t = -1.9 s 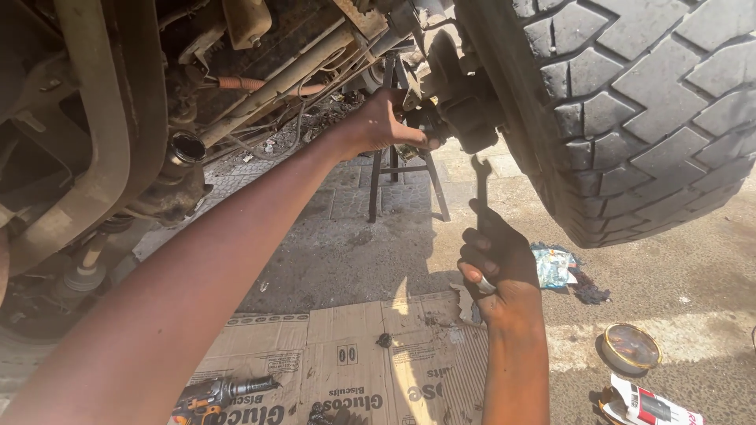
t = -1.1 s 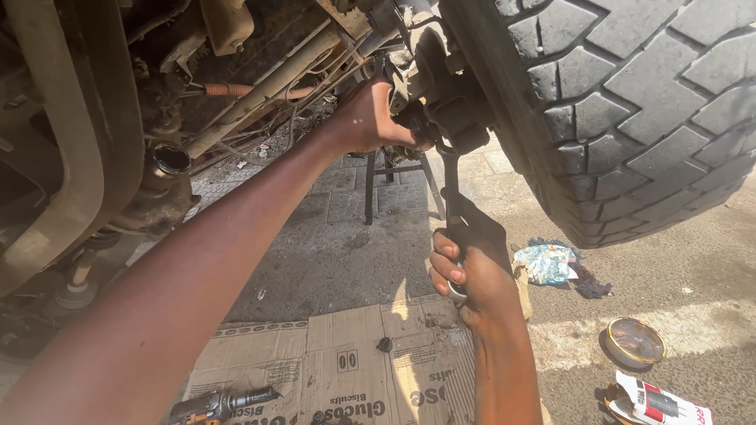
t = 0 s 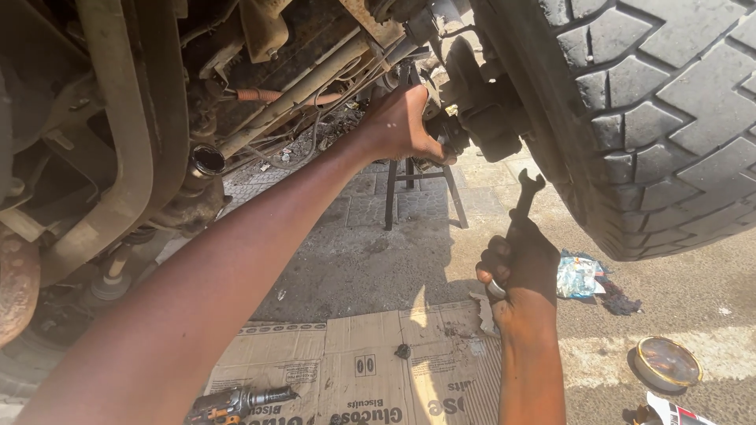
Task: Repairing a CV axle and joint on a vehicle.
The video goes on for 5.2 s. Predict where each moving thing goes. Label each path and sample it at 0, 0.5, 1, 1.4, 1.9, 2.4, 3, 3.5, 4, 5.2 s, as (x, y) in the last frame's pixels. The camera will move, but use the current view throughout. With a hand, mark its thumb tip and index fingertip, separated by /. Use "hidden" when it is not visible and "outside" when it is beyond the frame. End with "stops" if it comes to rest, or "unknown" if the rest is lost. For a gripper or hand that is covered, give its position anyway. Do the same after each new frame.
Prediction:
silver combination wrench: (517, 227) (481, 246) (486, 347) (484, 371) (483, 389) stops
black cup-shaped CV joint housing: (443, 131) (358, 222) (317, 317) (335, 321) (338, 308) (318, 292) (314, 297) (306, 287) (293, 282) (302, 296)
left hand: (447, 161)/(421, 118) (363, 250)/(353, 218) (318, 331)/(318, 302) (349, 296)/(335, 312) (343, 276)/(343, 300) (321, 262)/(325, 287) (322, 270)/(320, 287) (307, 259)/(311, 279) (293, 255)/(299, 277) (309, 271)/(306, 284)
right hand: (504, 218)/(491, 207) (479, 252)/(468, 232) (486, 350)/(486, 342) (487, 383)/(492, 390) (477, 356)/(483, 348) (292, 368)/(324, 301) (283, 370)/(313, 312) (257, 382)/(301, 304) (266, 377)/(295, 302) (286, 372)/(298, 313)

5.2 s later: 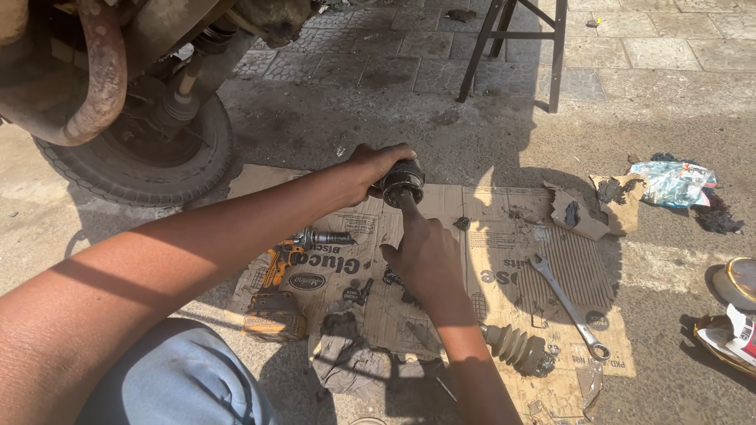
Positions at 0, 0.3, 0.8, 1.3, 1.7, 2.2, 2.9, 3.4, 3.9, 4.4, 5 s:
black cup-shaped CV joint housing: (400, 182) (402, 173) (397, 171) (401, 177) (395, 165) (396, 150) (403, 164) (390, 178) (392, 180) (391, 177) (382, 178)
left hand: (414, 156)/(405, 170) (412, 146)/(406, 168) (409, 144)/(403, 168) (415, 147)/(413, 174) (409, 135)/(411, 163) (401, 119)/(409, 151) (413, 133)/(404, 156) (403, 152)/(392, 167) (404, 154)/(390, 167) (405, 154)/(391, 164) (401, 154)/(379, 160)
right hand: (388, 253)/(404, 198) (399, 248)/(421, 191) (380, 251)/(415, 191) (356, 212)/(385, 181) (352, 218)/(386, 179) (375, 236)/(418, 171) (384, 237)/(414, 175) (397, 247)/(399, 190) (401, 235)/(393, 195) (399, 244)/(386, 186) (393, 241)/(377, 189)

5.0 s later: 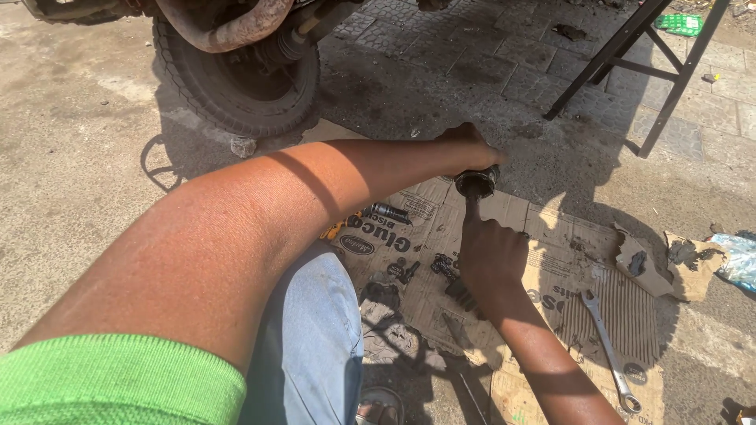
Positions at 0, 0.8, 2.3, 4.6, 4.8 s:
black cup-shaped CV joint housing: (476, 179) (471, 186) (480, 195) hidden hidden
left hand: (507, 161)/(478, 160) (504, 179)/(475, 152) (514, 186)/(483, 164) unknown
right hand: (480, 246)/(479, 189) (467, 256)/(469, 202) (539, 222)/(560, 214) unknown

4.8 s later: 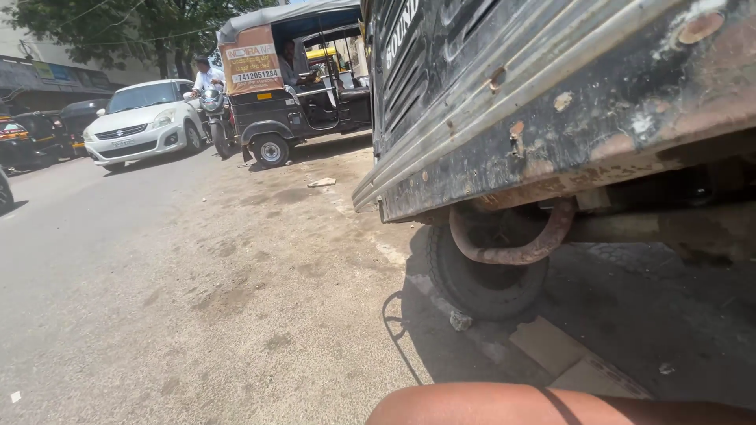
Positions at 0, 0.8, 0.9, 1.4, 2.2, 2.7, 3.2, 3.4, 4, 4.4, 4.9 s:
black cup-shaped CV joint housing: hidden (724, 360) (738, 376) (726, 374) (677, 394) (659, 392) (652, 381) (652, 380) (658, 394) (656, 396) (651, 395)
right hand: outside/(739, 336) outside outside/(744, 393) outside/(743, 398) outside outside/(679, 416) outside outside outside/(674, 414) outside/(685, 424) outside/(667, 418)

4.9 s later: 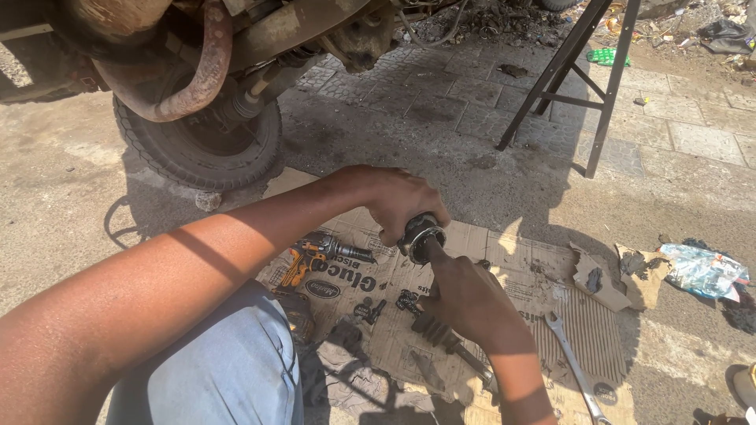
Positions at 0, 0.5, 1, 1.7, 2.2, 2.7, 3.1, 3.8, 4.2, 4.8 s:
black cup-shaped CV joint housing: (422, 236) (425, 234) (423, 224) (416, 211) (451, 208) (469, 196) (459, 191) (454, 188) (456, 191) (495, 198)
left hand: (375, 243)/(420, 239) (380, 242)/(425, 236) (378, 237)/(428, 224) (383, 233)/(426, 212) (427, 233)/(466, 202) (448, 220)/(490, 185) (449, 227)/(478, 181) (442, 235)/(478, 180) (443, 240)/(482, 183) (476, 247)/(518, 187)
right hand: (428, 306)/(433, 250) (445, 307)/(448, 247) (452, 318)/(461, 249) (428, 306)/(440, 239) (429, 205)/(430, 197) (481, 201)/(472, 199) (509, 224)/(496, 222) (482, 250)/(516, 205) (497, 257)/(526, 192) (543, 250)/(578, 202)

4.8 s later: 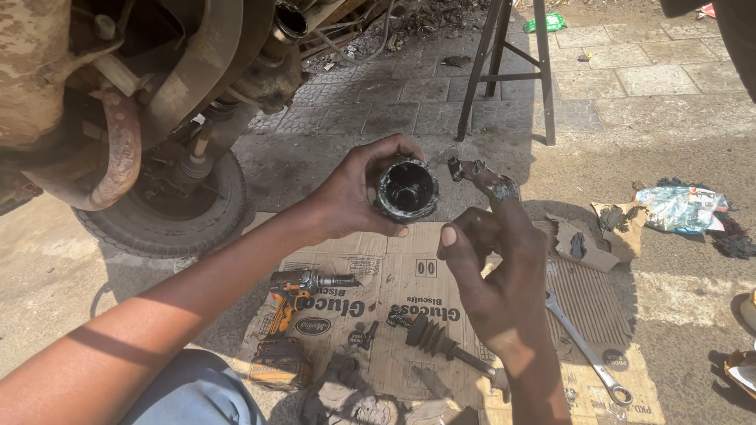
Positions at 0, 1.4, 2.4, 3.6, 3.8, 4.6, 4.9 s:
black cup-shaped CV joint housing: (405, 189) (393, 194) (374, 214) (342, 243) stops
dirty grey rag: (351, 398) (351, 398) (351, 398) (351, 398) (351, 398) (476, 248) (492, 229)
left hand: (404, 240)/(425, 172) (395, 236)/(407, 176) (379, 248)/(387, 198) (353, 274)/(354, 221) (381, 376)/(397, 311) (479, 196)/(495, 102) (445, 306)/(464, 280)
right hand: (445, 229)/(469, 173) (393, 274)/(422, 213) (480, 212)/(515, 163) (514, 280)/(535, 284) (520, 278)/(538, 266) (551, 224)/(496, 191) (502, 240)/(480, 223)

